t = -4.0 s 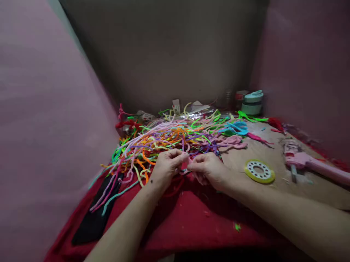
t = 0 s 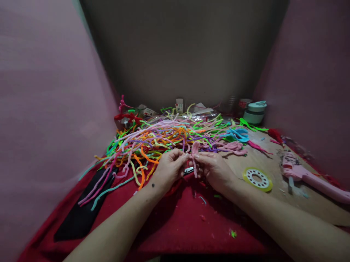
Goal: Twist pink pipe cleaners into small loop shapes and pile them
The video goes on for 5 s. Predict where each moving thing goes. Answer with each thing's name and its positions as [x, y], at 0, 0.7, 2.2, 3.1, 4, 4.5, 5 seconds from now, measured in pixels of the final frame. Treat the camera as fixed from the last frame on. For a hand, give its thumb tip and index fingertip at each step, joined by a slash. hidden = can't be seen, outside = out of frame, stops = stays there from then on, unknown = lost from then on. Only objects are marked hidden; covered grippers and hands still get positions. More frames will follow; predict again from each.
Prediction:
pink pipe cleaner: [195, 151] [191, 156] [192, 162] [195, 155] [197, 154] stops
left hand: [192, 154]/[188, 162] [194, 158]/[192, 161] [194, 160]/[197, 164] [189, 154]/[189, 150] [190, 161]/[187, 163] [189, 159]/[187, 163] [228, 141]/[227, 143]
right hand: [194, 156]/[192, 164] [191, 164]/[197, 172] [190, 165]/[196, 175] [192, 158]/[198, 168] [194, 158]/[201, 164] [194, 160]/[201, 163] [192, 156]/[199, 164]

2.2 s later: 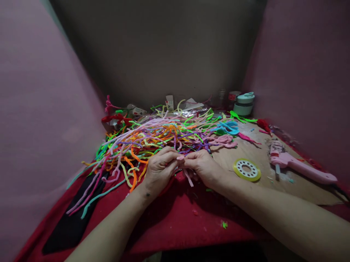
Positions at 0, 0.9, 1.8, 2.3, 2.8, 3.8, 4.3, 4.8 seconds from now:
pink pipe cleaner: [182, 160] [184, 153] [187, 151] [187, 151] [188, 149] [190, 146] stops
left hand: [183, 158]/[186, 161] [178, 152]/[179, 148] [180, 159]/[178, 161] [180, 156]/[178, 161] [217, 136]/[217, 138] [191, 130]/[190, 131] [185, 151]/[183, 153] [185, 149]/[181, 150]
right hand: [179, 163]/[186, 172] [181, 156]/[188, 165] [183, 156]/[191, 161] [184, 157]/[191, 160] [182, 154]/[190, 161] [186, 153]/[189, 155] [187, 153]/[188, 154] [186, 150]/[188, 151]

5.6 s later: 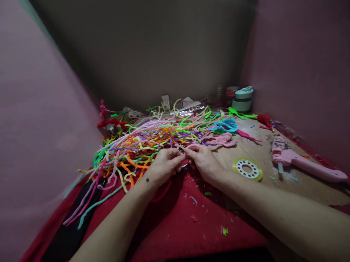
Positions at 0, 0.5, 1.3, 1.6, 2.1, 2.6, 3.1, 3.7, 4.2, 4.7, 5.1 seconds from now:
pink pipe cleaner: [190, 148] [190, 147] [185, 155] [186, 153] [189, 148] [187, 148] [185, 148] [184, 149] [185, 148] stops
left hand: [189, 157]/[183, 164] [181, 149]/[180, 152] [178, 156]/[178, 161] [175, 150]/[175, 158] [183, 150]/[180, 156] [185, 156]/[181, 161] [185, 152]/[180, 159] [185, 155]/[179, 164] [185, 155]/[182, 159] [186, 155]/[178, 162] [186, 157]/[182, 163]
right hand: [183, 148]/[186, 156] [183, 149]/[187, 152] [180, 162]/[183, 165] [180, 157]/[185, 162] [183, 153]/[187, 157] [183, 153]/[184, 157] [182, 151]/[182, 158] [183, 150]/[182, 160] [181, 150]/[185, 159] [181, 150]/[187, 157] [181, 150]/[188, 157]

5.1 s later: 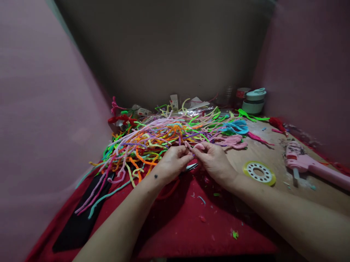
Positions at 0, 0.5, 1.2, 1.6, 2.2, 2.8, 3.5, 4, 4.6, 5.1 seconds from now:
pink pipe cleaner: [197, 147] [198, 145] [194, 143] [194, 144] [192, 153] [196, 149] stops
left hand: [196, 156]/[191, 161] [194, 153]/[189, 162] [191, 149]/[188, 152] [193, 151]/[188, 153] [188, 156]/[185, 159] [189, 156]/[189, 160] [191, 154]/[191, 160] [189, 155]/[189, 157] [188, 150]/[190, 159] [192, 156]/[187, 165]
right hand: [191, 148]/[198, 156] [193, 149]/[193, 151] [191, 149]/[192, 155] [191, 151]/[192, 154] [187, 158]/[194, 162] [191, 156]/[194, 157] stops

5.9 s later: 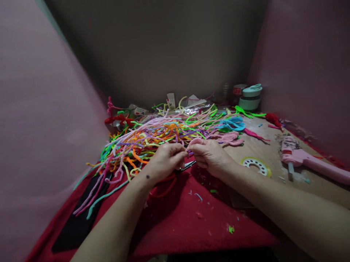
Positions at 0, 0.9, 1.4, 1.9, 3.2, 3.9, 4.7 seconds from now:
pink pipe cleaner: [194, 143] [197, 141] [193, 142] [216, 133] [219, 138] stops
left hand: [191, 155]/[187, 163] [192, 151]/[188, 159] [190, 155]/[187, 161] [209, 139]/[204, 145] [151, 121]/[152, 121] [151, 123]/[150, 126] unknown
right hand: [189, 150]/[191, 149] [189, 143]/[195, 148] [194, 135]/[193, 139] [177, 197]/[186, 201] stops

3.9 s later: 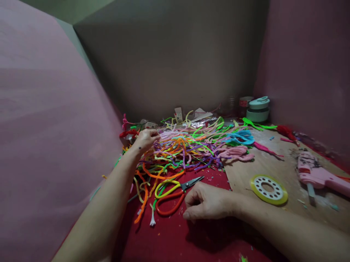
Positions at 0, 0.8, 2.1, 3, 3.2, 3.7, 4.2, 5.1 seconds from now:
pink pipe cleaner: [167, 134] hidden [207, 155] [215, 167] [214, 166] [173, 141] [209, 146] [205, 165]
right hand: [187, 218]/[194, 222] [186, 218]/[194, 220] [198, 158]/[190, 158] [225, 128]/[214, 131] [227, 128]/[215, 130] [223, 130]/[217, 135] [199, 153]/[198, 161] [206, 149]/[203, 154]

